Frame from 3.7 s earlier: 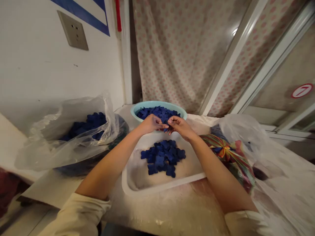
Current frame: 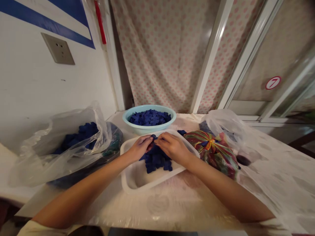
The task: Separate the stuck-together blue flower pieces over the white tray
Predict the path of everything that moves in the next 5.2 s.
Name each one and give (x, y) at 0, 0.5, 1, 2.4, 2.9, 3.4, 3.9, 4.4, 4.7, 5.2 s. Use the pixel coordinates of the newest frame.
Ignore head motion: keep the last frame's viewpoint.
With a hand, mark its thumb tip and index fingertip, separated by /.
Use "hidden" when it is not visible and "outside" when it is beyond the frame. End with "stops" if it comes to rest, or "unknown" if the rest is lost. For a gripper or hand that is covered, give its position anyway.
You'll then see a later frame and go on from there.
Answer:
stack of blue flower pieces: (154, 137) (155, 140) (156, 142) hidden (150, 151) (154, 144) (158, 139) (157, 141) stops
left hand: (154, 138)/(151, 145) (157, 143)/(157, 144) (157, 146)/(158, 149) unknown
right hand: (158, 144)/(156, 145) (160, 144)/(158, 148) (158, 144)/(159, 153) (150, 182)/(145, 178) unknown

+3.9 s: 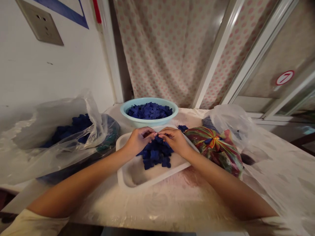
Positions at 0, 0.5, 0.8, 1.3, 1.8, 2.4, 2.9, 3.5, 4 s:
left hand: (157, 134)/(156, 137) (156, 139)/(155, 142) (161, 144)/(159, 148) (160, 146)/(158, 152) (159, 147)/(155, 152) (159, 142)/(155, 137) (158, 139)/(153, 139) (158, 140)/(152, 143) (159, 141)/(157, 145)
right hand: (159, 136)/(155, 137) (158, 138)/(163, 141) (157, 145)/(163, 145) (156, 151)/(164, 148) (156, 150)/(163, 147) (159, 142)/(156, 141) (159, 140)/(156, 141) (159, 141)/(159, 143) (161, 137)/(168, 145)

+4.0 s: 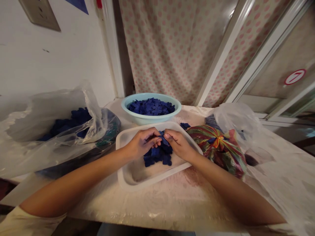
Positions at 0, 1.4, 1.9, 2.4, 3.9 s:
right hand: (164, 134)/(171, 143) (163, 138)/(164, 140) (163, 141)/(165, 141) (163, 138)/(164, 139) (162, 138)/(167, 134)

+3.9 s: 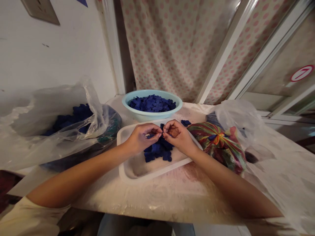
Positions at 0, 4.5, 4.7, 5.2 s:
stack of blue flower pieces: (162, 128) (145, 177) (137, 159) (156, 189)
left hand: (162, 135)/(162, 134) (153, 179)/(154, 182) (126, 167)/(127, 168) (152, 196)/(153, 195)

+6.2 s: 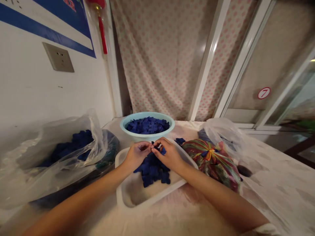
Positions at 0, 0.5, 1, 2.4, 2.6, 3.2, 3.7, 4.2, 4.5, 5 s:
blue flower piece: hidden hidden hidden hidden hidden hidden (169, 132) (162, 151) hidden hidden
right hand: (155, 148)/(155, 147) (155, 151)/(155, 147) (157, 149)/(155, 150) (157, 150)/(155, 150) (157, 150)/(155, 150) (158, 150)/(156, 152) (167, 141)/(168, 138) (158, 151)/(157, 149) (160, 148)/(159, 150) (165, 141)/(167, 137)

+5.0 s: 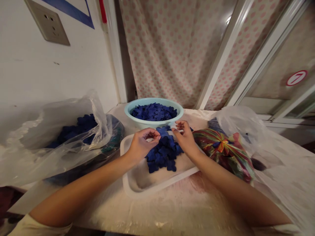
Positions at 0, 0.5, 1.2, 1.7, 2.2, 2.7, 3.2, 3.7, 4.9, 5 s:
left hand: (161, 138)/(158, 137) (161, 139)/(155, 134) (162, 141)/(157, 138) (161, 145)/(157, 142) (161, 145)/(157, 142) (161, 146)/(157, 143) (161, 146)/(156, 143) (161, 146)/(157, 143) stops
right hand: (173, 129)/(175, 125) (168, 137)/(166, 136) (165, 141)/(162, 140) (164, 142)/(163, 142) stops

